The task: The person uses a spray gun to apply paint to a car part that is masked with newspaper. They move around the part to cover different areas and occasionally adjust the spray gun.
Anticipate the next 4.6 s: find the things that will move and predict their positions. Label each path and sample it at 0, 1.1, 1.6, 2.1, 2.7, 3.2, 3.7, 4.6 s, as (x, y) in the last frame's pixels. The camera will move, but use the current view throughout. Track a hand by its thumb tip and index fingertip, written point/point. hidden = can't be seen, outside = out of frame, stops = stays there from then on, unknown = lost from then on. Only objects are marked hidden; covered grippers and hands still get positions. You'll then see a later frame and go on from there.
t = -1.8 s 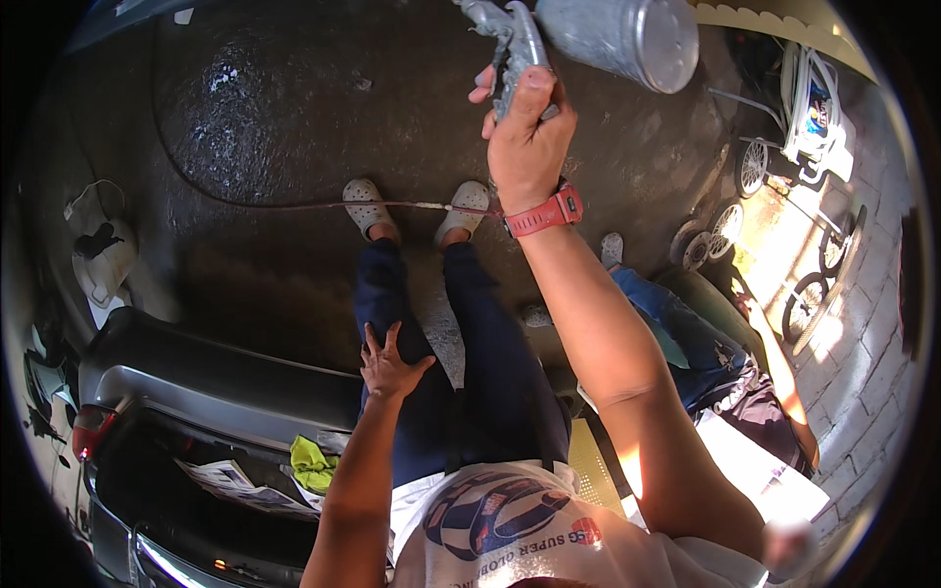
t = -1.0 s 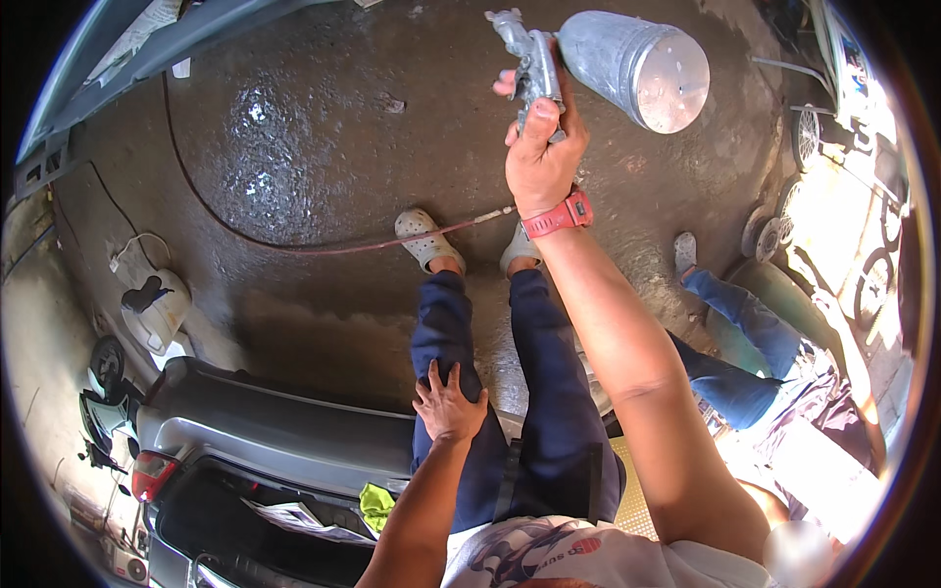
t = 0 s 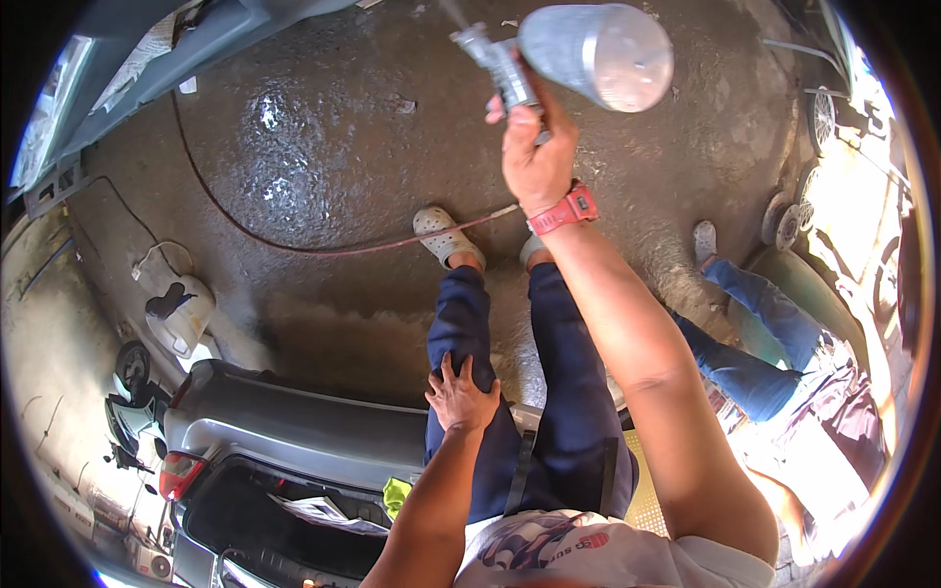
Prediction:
metal spray gun with paint cup and air hose: (559, 59) (603, 46) (538, 17) (612, 17) (511, 32) (407, 42) (534, 68) (546, 37)
right hand: (510, 100)/(505, 65) (594, 95)/(561, 44) (530, 60)/(504, 28) (590, 39)/(573, 8) (496, 81)/(479, 48) (379, 94)/(374, 60) (525, 87)/(489, 75) (541, 64)/(493, 61)

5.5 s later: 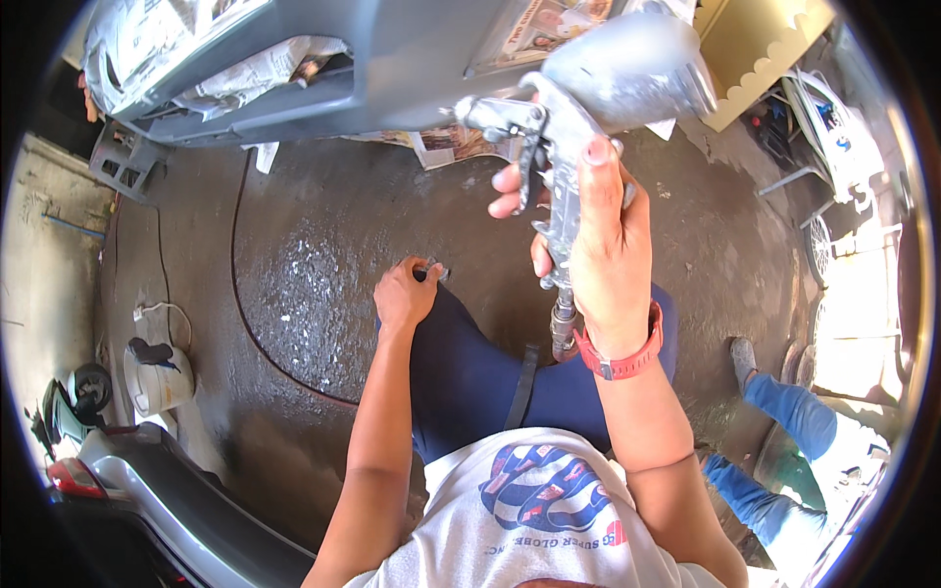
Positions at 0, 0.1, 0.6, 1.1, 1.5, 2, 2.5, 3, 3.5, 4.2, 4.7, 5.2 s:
metal spray gun with paint cup and air hose: (585, 106) (610, 85) (694, 35) (782, 17) (787, 6) (768, 14) (758, 60) (748, 53) (756, 34) outside outside outside
left hand: (437, 268)/(422, 265) (437, 267)/(421, 265) (435, 266)/(420, 264) (436, 266)/(421, 264) (437, 265)/(422, 262) (423, 268)/(412, 267) (408, 276)/(397, 274) (402, 282)/(392, 282) (405, 284)/(394, 284) (423, 277)/(410, 275) stops
right hand: (601, 136)/(536, 140) (637, 110)/(552, 111) (697, 58)/(624, 75) outside/(754, 9) unknown

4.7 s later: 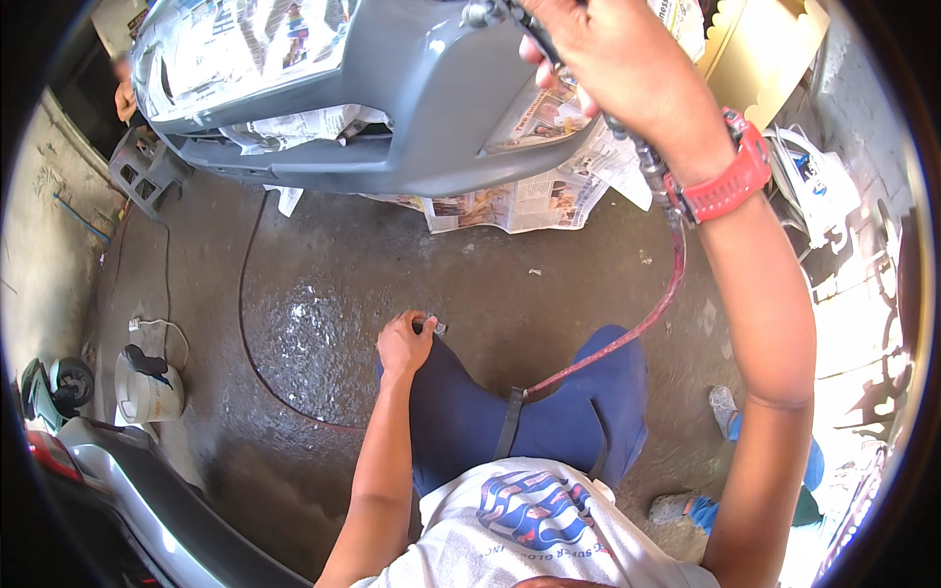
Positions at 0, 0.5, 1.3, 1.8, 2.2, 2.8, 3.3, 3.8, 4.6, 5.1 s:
metal spray gun with paint cup and air hose: (526, 21) (574, 13) (656, 31) (724, 131) (687, 177) (692, 147) (708, 133) (720, 129) (714, 142) (680, 159)
left hand: (432, 320)/(420, 317) (430, 321)/(419, 318) (427, 321)/(416, 318) (421, 321)/(411, 319) (413, 331)/(402, 329) (379, 353)/(365, 354) (369, 371)/(357, 372) (370, 371)/(357, 372) (375, 364)/(361, 365) (370, 363)/(358, 363)
right hand: outside/(526, 38) outside outside (759, 58)/(730, 77) (673, 192)/(663, 173) (699, 159)/(667, 149) (738, 113)/(702, 136) (748, 85)/(715, 102) (738, 113)/(707, 130) (689, 168)/(671, 158)

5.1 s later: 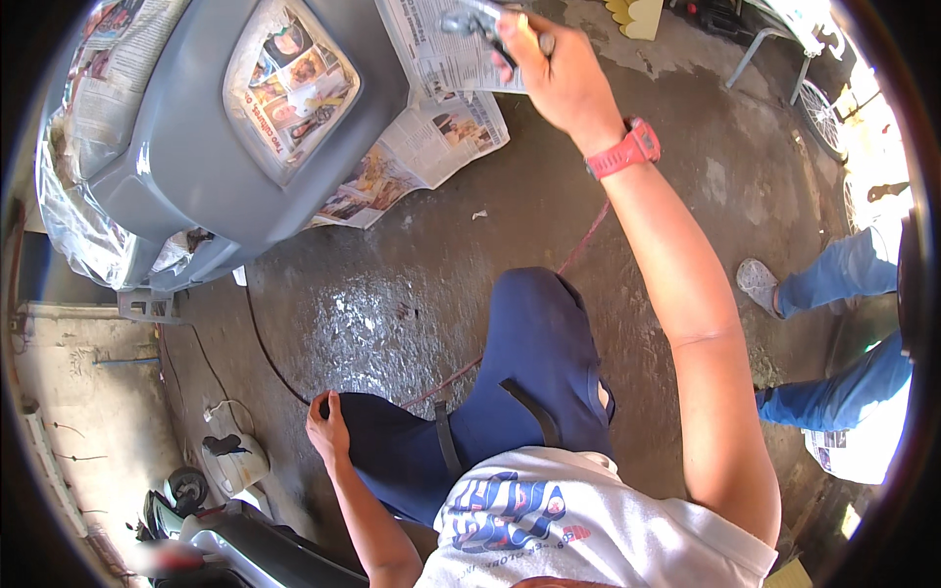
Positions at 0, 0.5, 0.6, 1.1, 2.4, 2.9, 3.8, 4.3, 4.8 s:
metal spray gun with paint cup and air hose: (485, 21) (474, 124) (485, 118) (448, 205) (353, 241) (437, 188) (288, 255) (330, 214) (256, 251)
left hand: (332, 393)/(328, 394) (331, 390)/(327, 391) (331, 391)/(326, 391) (333, 389)/(328, 390) (423, 332)/(430, 322) (441, 299)/(450, 276) (397, 335)/(383, 324) stops
right hand: (493, 26)/(484, 26) (469, 183)/(465, 151) (473, 172)/(474, 145) (444, 257)/(448, 230) (345, 289)/(348, 262) (426, 200)/(423, 213) (279, 300)/(294, 276) (315, 241)/(337, 235) (251, 287)/(277, 272)

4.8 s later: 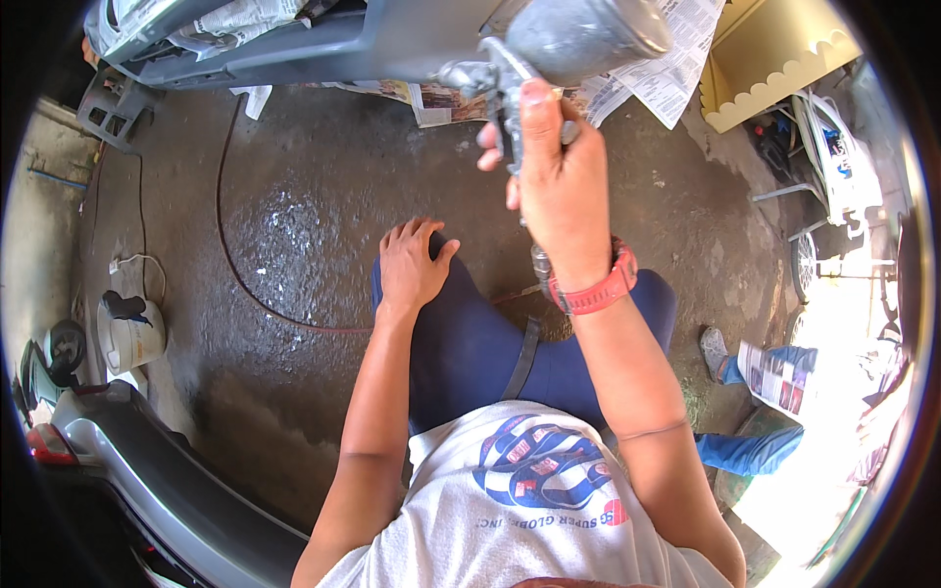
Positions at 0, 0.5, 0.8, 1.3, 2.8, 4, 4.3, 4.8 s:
metal spray gun with paint cup and air hose: (541, 59) (682, 65) (678, 34) (812, 46) hidden (813, 62) outside hidden
right hand: (524, 85)/(496, 96) (665, 89)/(623, 94) (667, 56)/(632, 66) unknown

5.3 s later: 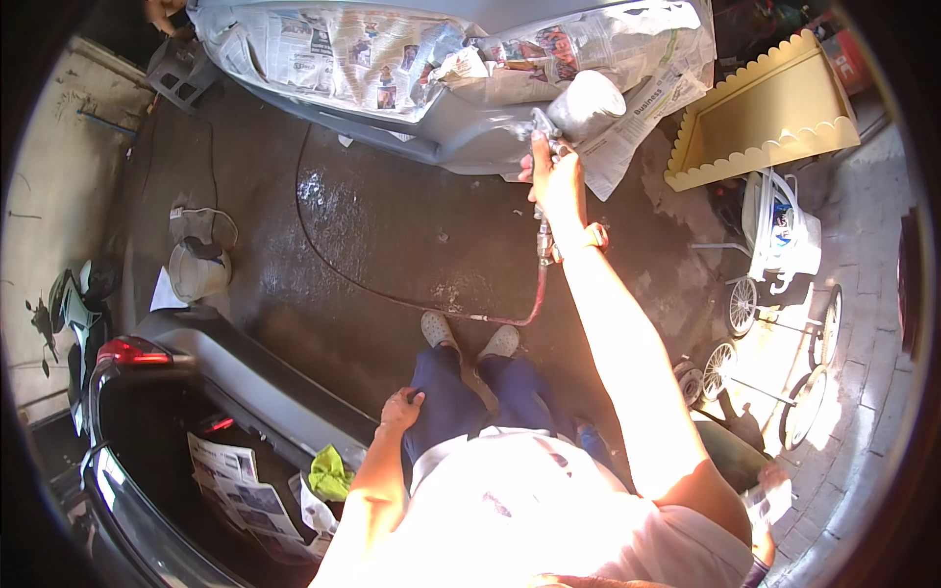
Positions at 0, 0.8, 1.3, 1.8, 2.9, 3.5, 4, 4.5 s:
metal spray gun with paint cup and air hose: (570, 118) hidden hidden (293, 190) (270, 204) (285, 215) (266, 193) (279, 206)
left hand: (422, 394)/(410, 390) (416, 334)/(402, 300) (240, 280)/(235, 258) (210, 282)/(209, 261) (172, 214)/(178, 215) (168, 224)/(174, 219) (171, 218)/(178, 213) (176, 220)/(184, 216)
right hand: (536, 137)/(532, 155) (405, 367)/(407, 353) (284, 338)/(287, 326) (273, 232)/(280, 202) (243, 206)/(258, 203) (253, 203)/(269, 203) (237, 195)/(254, 193) (248, 200)/(263, 199)

